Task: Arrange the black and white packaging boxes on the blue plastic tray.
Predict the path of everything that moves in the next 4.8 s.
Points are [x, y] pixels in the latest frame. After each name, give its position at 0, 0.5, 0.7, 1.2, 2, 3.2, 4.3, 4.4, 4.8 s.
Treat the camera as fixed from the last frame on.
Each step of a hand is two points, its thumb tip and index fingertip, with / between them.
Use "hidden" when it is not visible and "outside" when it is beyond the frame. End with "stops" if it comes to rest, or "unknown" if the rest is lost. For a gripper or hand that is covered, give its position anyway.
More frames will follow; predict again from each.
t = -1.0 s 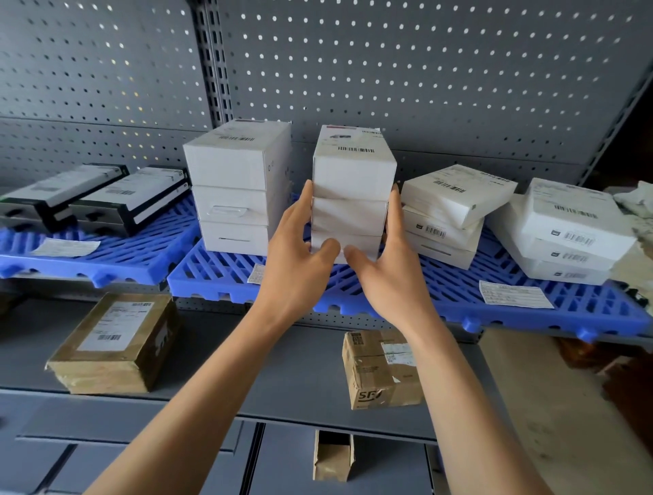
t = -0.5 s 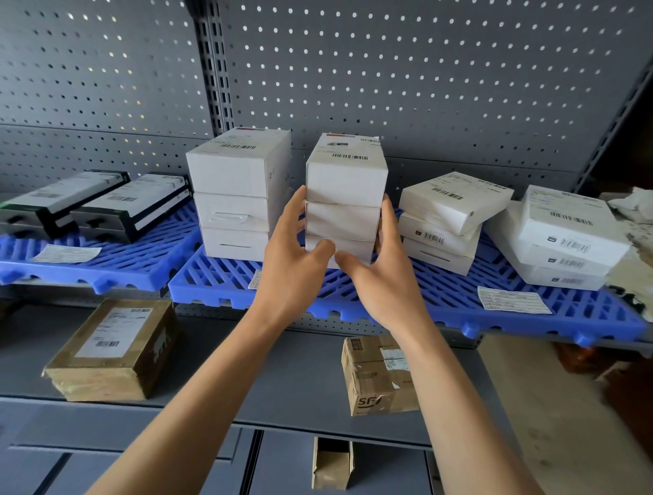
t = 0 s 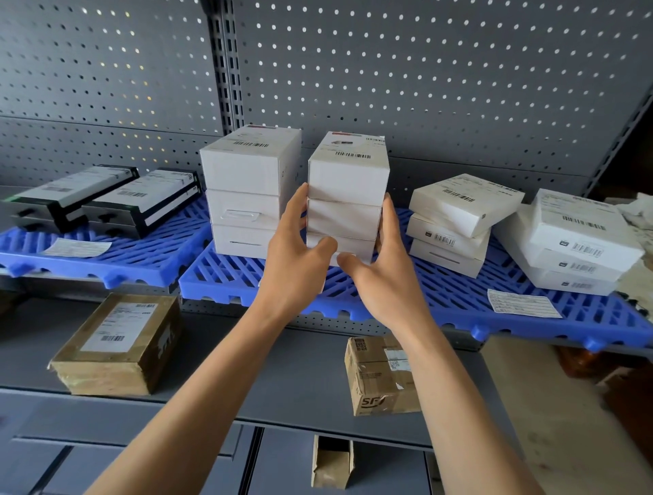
left hand: [320, 244]/[310, 186] [319, 236]/[304, 186] [322, 238]/[311, 192] [368, 275]/[366, 233] [448, 240]/[431, 187] [436, 245]/[422, 190] [432, 246]/[438, 219] [430, 244]/[437, 219] [425, 238]/[433, 217]
right hand: [343, 255]/[380, 190] [351, 243]/[393, 187] [350, 245]/[388, 190] [446, 282]/[469, 227] [474, 271]/[502, 209] [467, 261]/[505, 202] [482, 255]/[521, 205] [478, 252]/[517, 203] [474, 255]/[514, 203]

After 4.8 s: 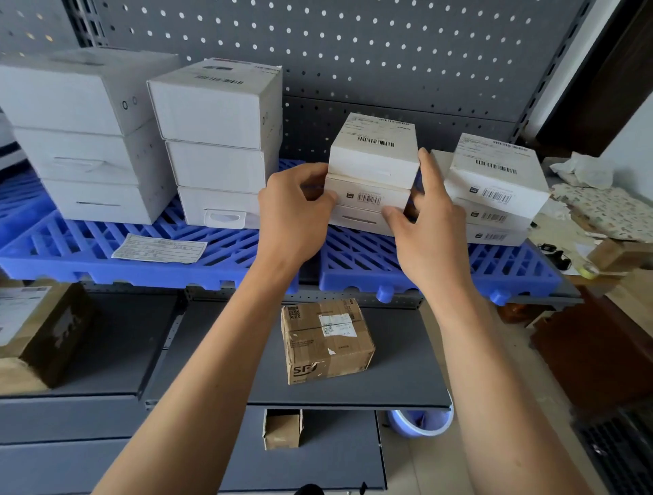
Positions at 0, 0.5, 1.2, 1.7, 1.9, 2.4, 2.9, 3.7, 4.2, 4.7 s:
left hand: [329, 190]/[337, 165] [330, 188]/[331, 160] [326, 186]/[331, 165] [326, 178]/[334, 164] [332, 180]/[335, 155] [386, 179]/[386, 140] [519, 207]/[515, 164] [512, 219]/[507, 165] [483, 220]/[500, 169] [486, 219]/[503, 171]
right hand: [386, 208]/[426, 146] [386, 211]/[434, 151] [388, 208]/[400, 171] [393, 212]/[402, 172] [391, 211]/[418, 159] [452, 204]/[454, 171] [548, 214]/[560, 181] [536, 210]/[560, 169] [538, 211]/[562, 168] [543, 210]/[566, 167]

